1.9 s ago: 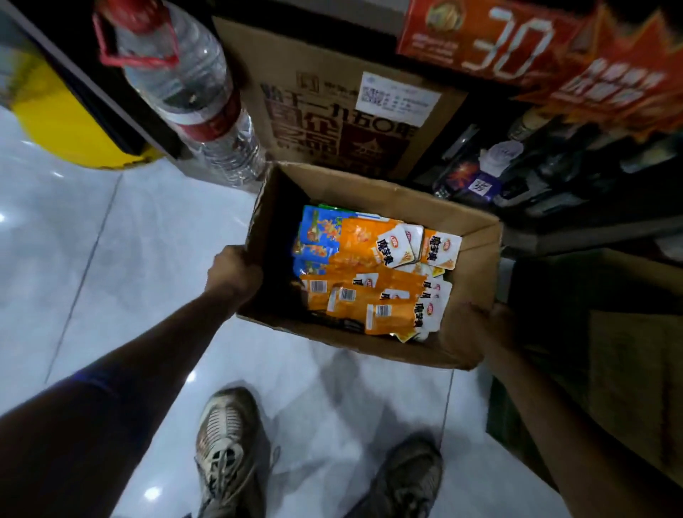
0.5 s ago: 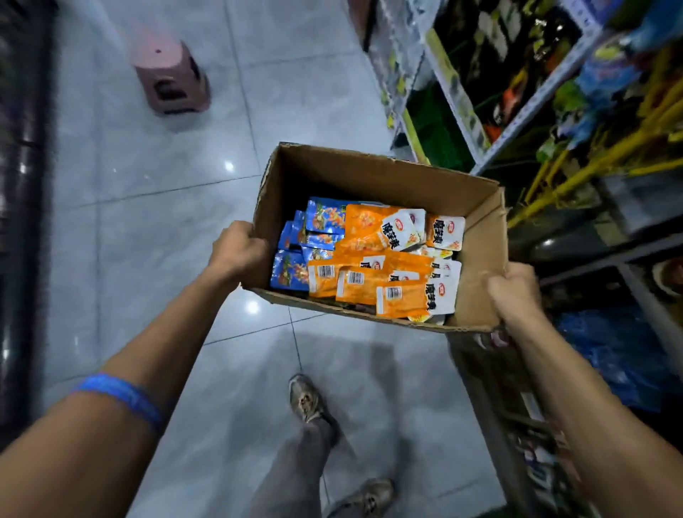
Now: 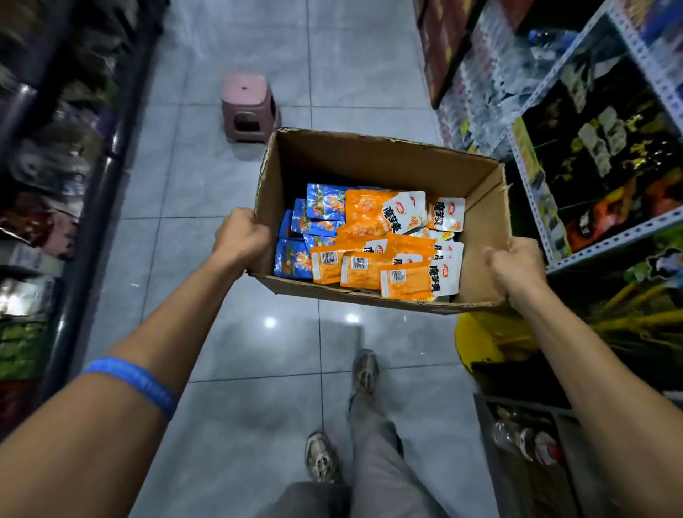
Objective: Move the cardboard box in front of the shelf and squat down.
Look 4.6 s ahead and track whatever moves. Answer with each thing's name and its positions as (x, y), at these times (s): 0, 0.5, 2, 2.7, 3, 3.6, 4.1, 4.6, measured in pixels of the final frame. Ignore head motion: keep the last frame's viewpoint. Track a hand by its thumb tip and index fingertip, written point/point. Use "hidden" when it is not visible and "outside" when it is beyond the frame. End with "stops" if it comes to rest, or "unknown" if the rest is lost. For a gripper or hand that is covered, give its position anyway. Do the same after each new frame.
open cardboard box: (381, 221) (373, 114) outside outside outside outside outside (140, 64)
left hand: (262, 233)/(264, 235) (278, 119)/(281, 122) outside outside outside outside outside (137, 86)/(139, 92)
right hand: (483, 247)/(484, 249) (454, 114)/(453, 117) outside outside outside outside outside (145, 34)/(149, 38)

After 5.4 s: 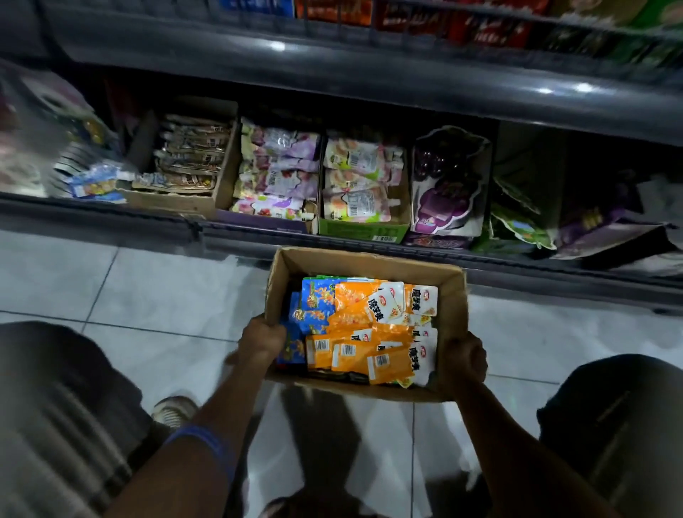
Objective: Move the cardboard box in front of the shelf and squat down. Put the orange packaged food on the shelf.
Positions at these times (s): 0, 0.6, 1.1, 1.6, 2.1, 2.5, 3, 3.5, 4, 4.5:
stack of orange snack packets: (365, 348) (365, 348) (382, 348) (381, 345) (380, 332) (364, 277) (358, 290) (370, 321) (375, 345) (393, 293)
left hand: (279, 328)/(275, 325) (334, 380)/(320, 338) (353, 348)/(342, 314) (376, 357)/(367, 320) (377, 342)/(375, 324) (384, 275)/(370, 262) (375, 330)/(370, 307) (381, 358)/(375, 319) (388, 359)/(379, 324) (414, 298)/(403, 278)
right hand: (451, 331)/(457, 339) (420, 381)/(422, 352) (408, 357)/(409, 327) (411, 358)/(402, 341) (415, 315)/(419, 311) (416, 313)/(380, 310) (384, 282)/(392, 266) (379, 292)/(405, 272) (406, 308)/(402, 306) (424, 273)/(419, 265)

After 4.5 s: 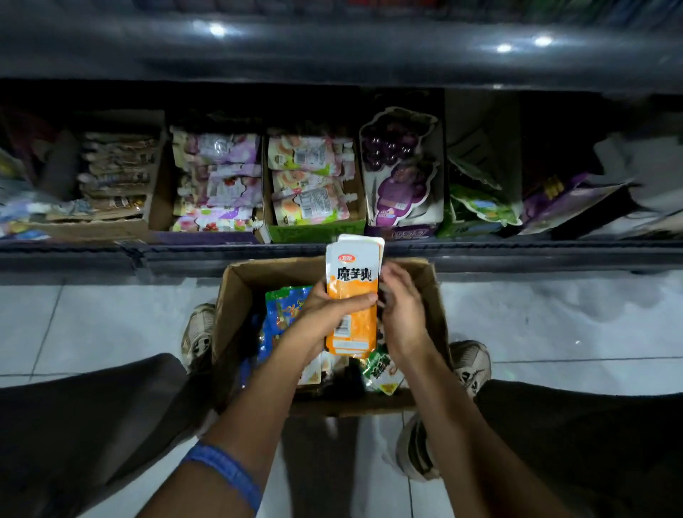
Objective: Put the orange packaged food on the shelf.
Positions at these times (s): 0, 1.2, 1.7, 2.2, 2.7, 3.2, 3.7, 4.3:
stack of orange snack packets: (353, 297) outside outside outside outside outside outside outside
left hand: (375, 299)/(362, 278) outside outside outside outside outside outside outside
right hand: (382, 271)/(377, 261) outside unknown

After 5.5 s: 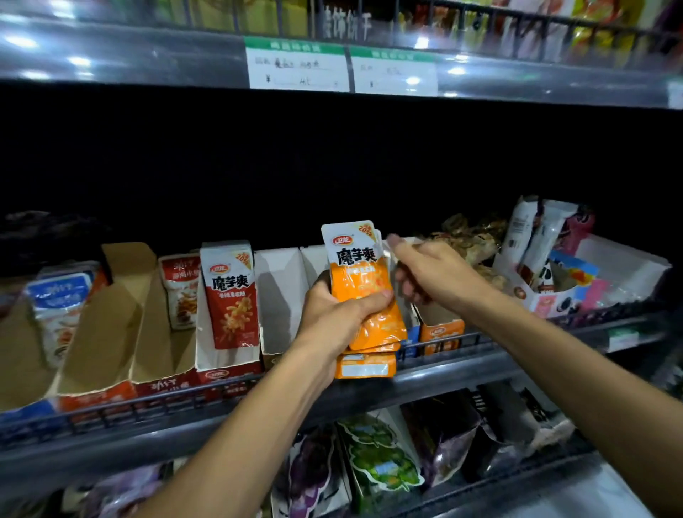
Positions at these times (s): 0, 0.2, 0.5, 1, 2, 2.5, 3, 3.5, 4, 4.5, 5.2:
stack of orange snack packets: (363, 299) (354, 299) (349, 306) (347, 306) (341, 310) (344, 311) (333, 303) (338, 306) (328, 299) (340, 310) (347, 297)
orange and white snack packet: hidden hidden hidden hidden hidden hidden hidden hidden hidden (448, 240) (413, 287)
orange and white snack packet: (424, 303) (427, 312) (427, 312) (435, 294) (458, 245) (378, 299) (363, 288) (369, 292) (357, 285) (366, 293) (371, 277)
left hand: (393, 293)/(363, 277) (385, 292)/(355, 277) (380, 300)/(353, 285) (377, 298)/(350, 285) (370, 298)/(344, 288) (384, 298)/(369, 292) (368, 289)/(355, 287) (376, 291)/(359, 286) (365, 285)/(351, 282) (375, 289)/(359, 288) (386, 281)/(373, 275)
right hand: (385, 245)/(391, 283) (432, 273)/(440, 287) (431, 301)/(426, 296) (431, 322)/(427, 321) (474, 233)/(462, 200) (407, 250)/(406, 239) (432, 316)/(434, 320) (434, 311)/(425, 308) (431, 312)/(428, 310) (455, 250)/(475, 252) (413, 295)/(417, 259)

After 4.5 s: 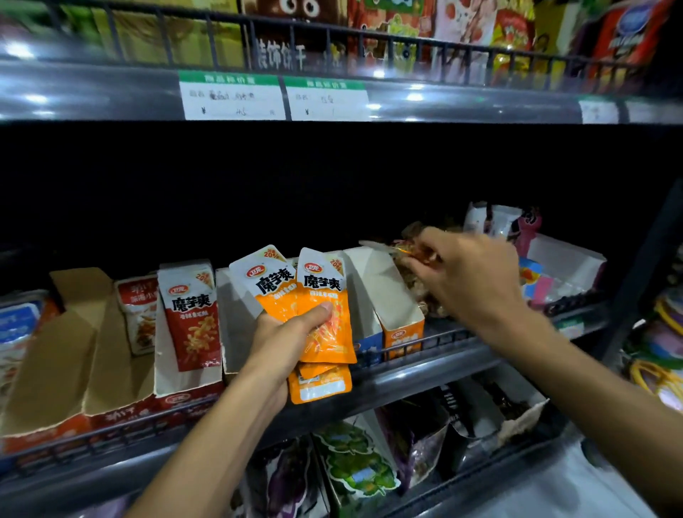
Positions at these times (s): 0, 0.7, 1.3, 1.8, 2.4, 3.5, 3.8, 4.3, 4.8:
stack of orange snack packets: (301, 324) (306, 311) (288, 294) (275, 297) (282, 299) (293, 304) (291, 306) (289, 308) (318, 323)
orange and white snack packet: (397, 251) (367, 298) (388, 226) (375, 217) (360, 263) (348, 257) (348, 257) hidden hidden
orange and white snack packet: (326, 305) (327, 290) (308, 274) (295, 279) (303, 283) (397, 218) (379, 259) (366, 269) hidden
left hand: (333, 302)/(319, 300) (342, 293)/(331, 287) (315, 273)/(307, 273) (300, 273)/(276, 269) (307, 276)/(282, 277) (310, 277)/(308, 289) (310, 282)/(309, 289) (310, 283)/(310, 288) (348, 298)/(327, 290)
right hand: (406, 260)/(424, 261) (369, 305)/(372, 270) (397, 218)/(401, 199) (382, 200)/(390, 194) (369, 239)/(371, 240) (422, 198)/(418, 190) (388, 227)/(384, 227) (370, 238)/(369, 243) (310, 266)/(320, 247)

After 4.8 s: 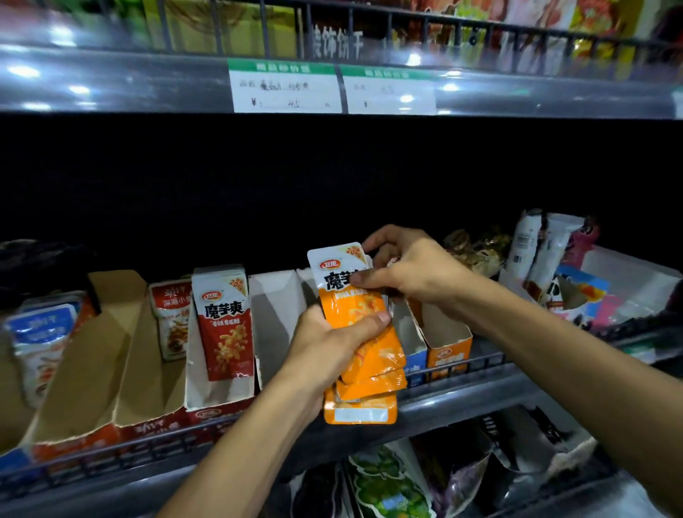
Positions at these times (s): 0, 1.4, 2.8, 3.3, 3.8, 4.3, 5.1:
stack of orange snack packets: (359, 340) (346, 337) (354, 330) (348, 331) (364, 340) (357, 339) (346, 326)
orange and white snack packet: (350, 299) (409, 285) (391, 262) hidden hidden hidden hidden
orange and white snack packet: hidden (348, 314) (423, 267) (413, 286) (415, 276) stops
orange and white snack packet: hidden hidden (355, 333) (350, 334) (395, 320) (411, 311) (436, 251)
left hand: (393, 314)/(369, 303) (372, 335)/(348, 307) (381, 340)/(359, 303) (377, 337)/(351, 305) (408, 337)/(377, 302) (381, 318)/(365, 301) (356, 301)/(339, 294)
right hand: (351, 276)/(361, 255) (424, 255)/(423, 253) (426, 250)/(427, 229) (421, 262)/(425, 243) (394, 293)/(409, 279) (417, 269)/(396, 267) (453, 239)/(454, 217)

